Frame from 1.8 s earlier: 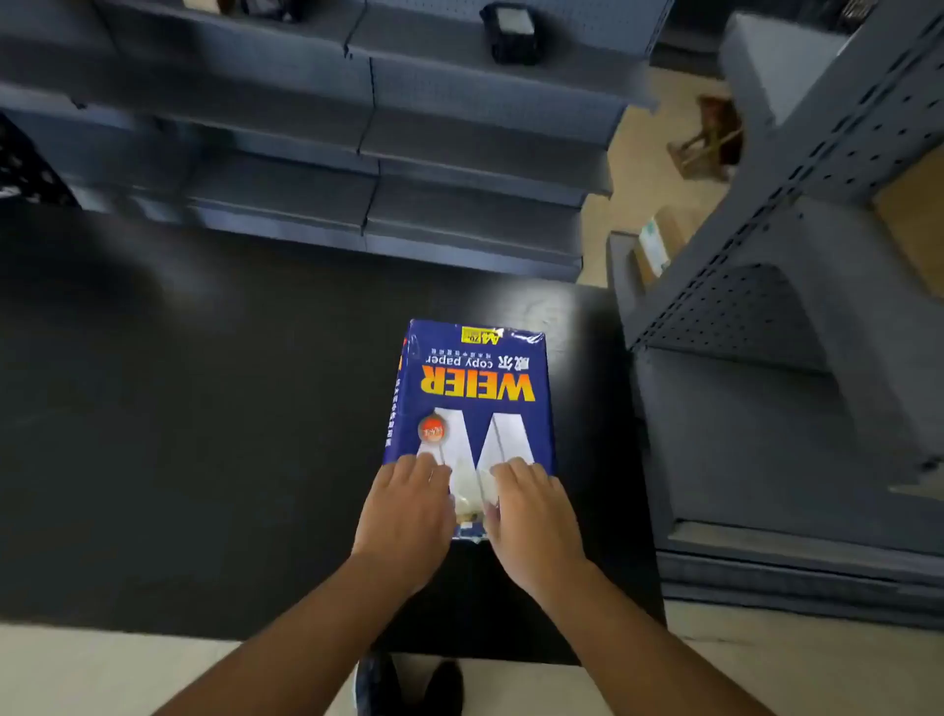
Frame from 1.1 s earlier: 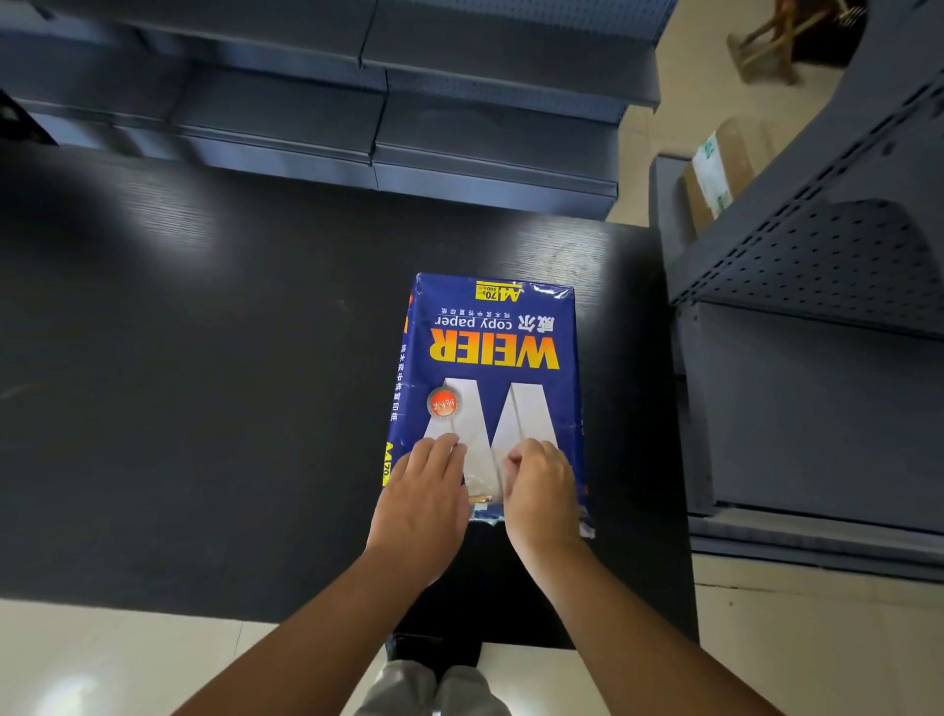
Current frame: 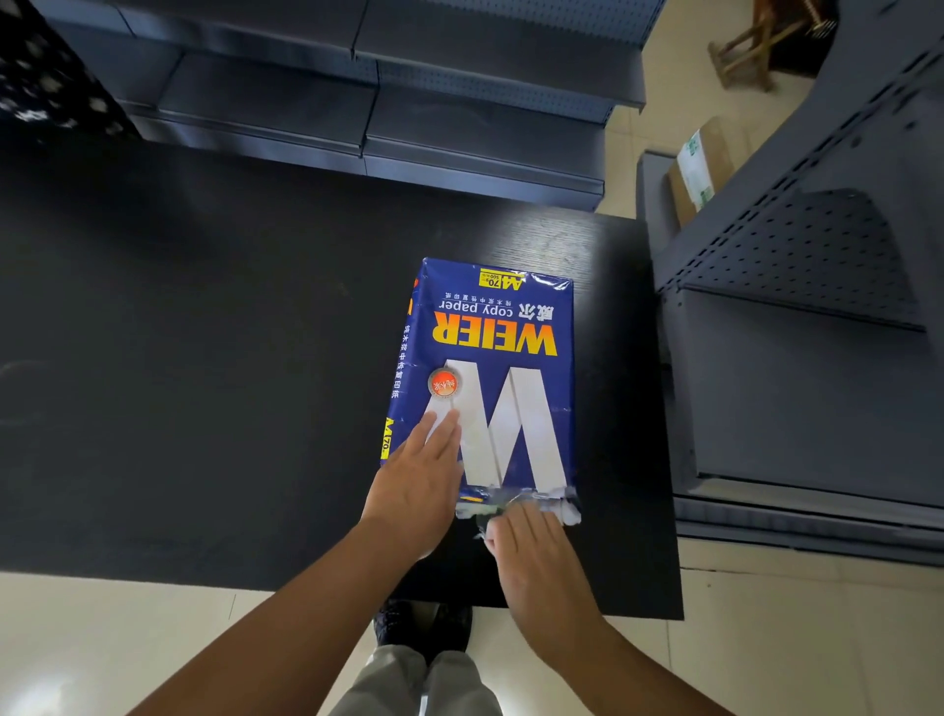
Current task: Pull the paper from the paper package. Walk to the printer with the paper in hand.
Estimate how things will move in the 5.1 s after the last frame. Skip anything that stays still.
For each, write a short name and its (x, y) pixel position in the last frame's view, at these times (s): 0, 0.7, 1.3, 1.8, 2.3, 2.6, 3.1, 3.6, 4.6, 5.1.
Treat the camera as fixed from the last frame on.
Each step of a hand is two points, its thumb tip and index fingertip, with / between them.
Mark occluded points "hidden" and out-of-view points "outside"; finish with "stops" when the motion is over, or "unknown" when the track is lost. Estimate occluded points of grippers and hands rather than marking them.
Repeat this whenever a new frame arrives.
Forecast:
stack of white paper: hidden hidden (510, 512) (495, 510) (496, 513) (488, 548) (484, 565) (485, 626) outside outside
left hand: (454, 491)/(466, 433) (468, 518)/(451, 445) (468, 515)/(448, 455) (465, 524)/(440, 465) (450, 514)/(411, 464) (409, 516)/(402, 505) (414, 544)/(395, 495) (416, 631)/(394, 561) outside outside
right hand: (494, 556)/(502, 544) (553, 525)/(550, 518) (550, 497)/(561, 493) (536, 490)/(544, 494) (560, 537)/(559, 497) (565, 595)/(546, 577) (563, 550)/(565, 505) (562, 636)/(580, 574) outside outside

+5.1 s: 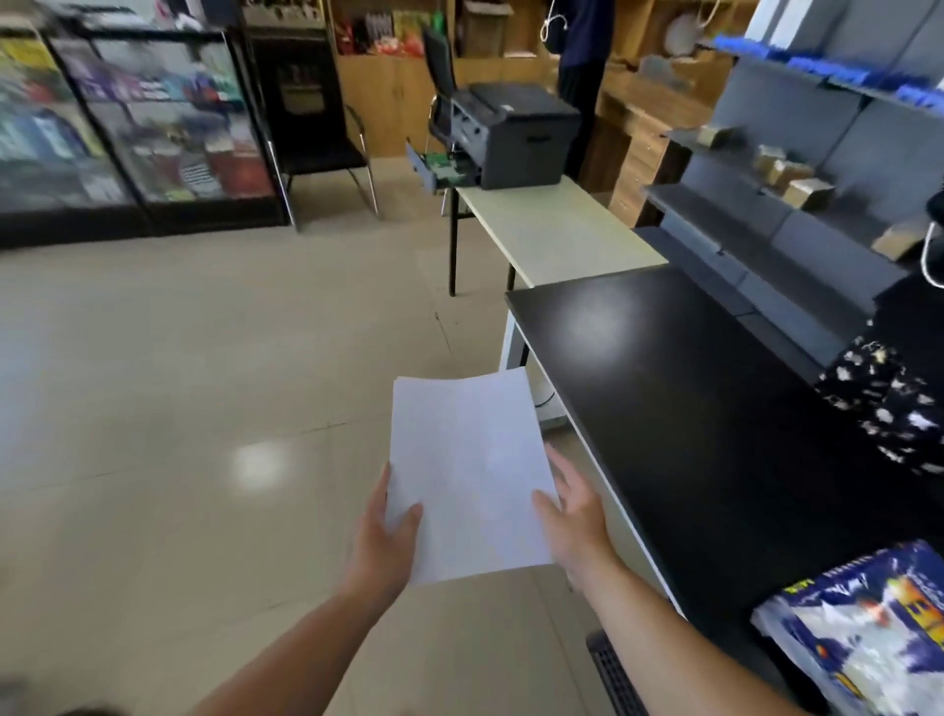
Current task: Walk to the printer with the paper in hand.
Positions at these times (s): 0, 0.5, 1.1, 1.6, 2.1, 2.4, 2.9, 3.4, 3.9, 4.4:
stack of white paper: (469, 474) (462, 444) (409, 341) (393, 277) (400, 213) (394, 192) (367, 153) (362, 130) (366, 115) (376, 115)
left hand: (418, 506)/(389, 463) (409, 468)/(385, 429) (364, 356)/(346, 329) (349, 287)/(339, 268) (367, 221)/(355, 208) (363, 197)/(352, 187) (337, 155)/(330, 146) (336, 133)/(328, 126) (342, 118)/(336, 110) (352, 114)/(353, 105)
right hand: (542, 502)/(538, 450) (530, 464)/(527, 418) (461, 356)/(459, 319) (436, 287)/(439, 264) (438, 217)/(437, 199) (429, 197)/(428, 180) (396, 160)/(396, 143) (387, 136)/(386, 118) (390, 121)/(389, 102) (395, 124)/(402, 115)

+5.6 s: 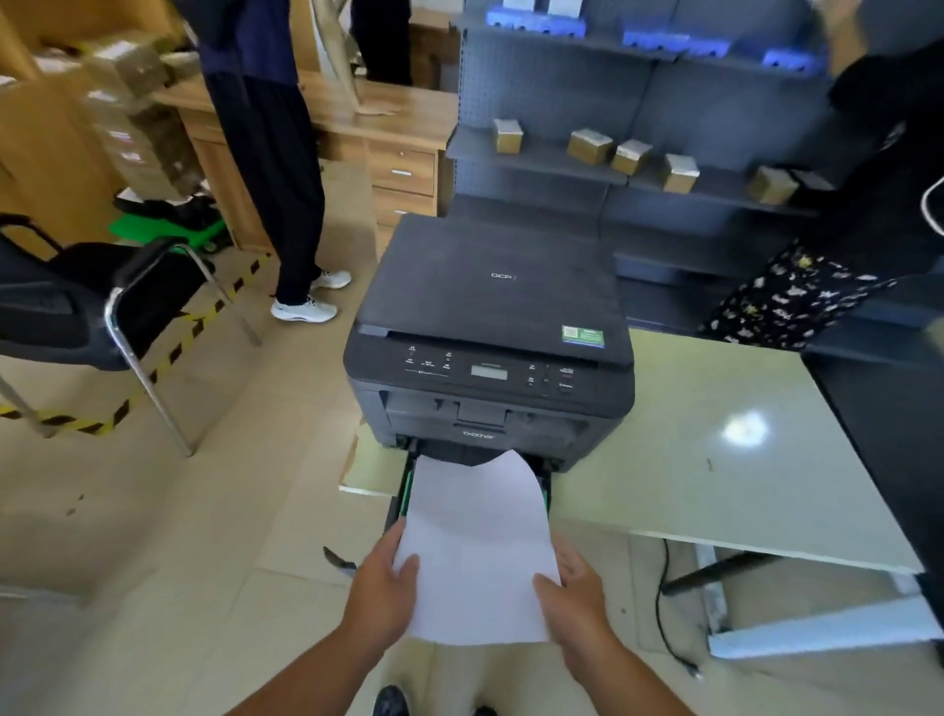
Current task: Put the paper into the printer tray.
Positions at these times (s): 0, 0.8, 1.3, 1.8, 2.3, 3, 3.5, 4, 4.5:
stack of white paper: (478, 549) (461, 492) (470, 449) (476, 432) stops
printer paper tray: (469, 543) (469, 543) (469, 543) (469, 543) (469, 543) (469, 543) (469, 543) (469, 543) (474, 482)
left hand: (410, 559)/(414, 522) (412, 529)/(406, 502) (406, 522)/(405, 504) (399, 506)/(404, 500) (405, 504)/(404, 490) (403, 519)/(411, 495) (421, 508)/(410, 490) (437, 626)/(446, 626) (431, 554)/(439, 504)
right hand: (548, 592)/(535, 547) (534, 560)/(536, 522) (528, 502)/(540, 475) (536, 504)/(554, 483) (545, 526)/(544, 526) (542, 525)/(540, 525) (543, 524)/(541, 529) (477, 637)/(490, 648) (483, 546)/(488, 517)

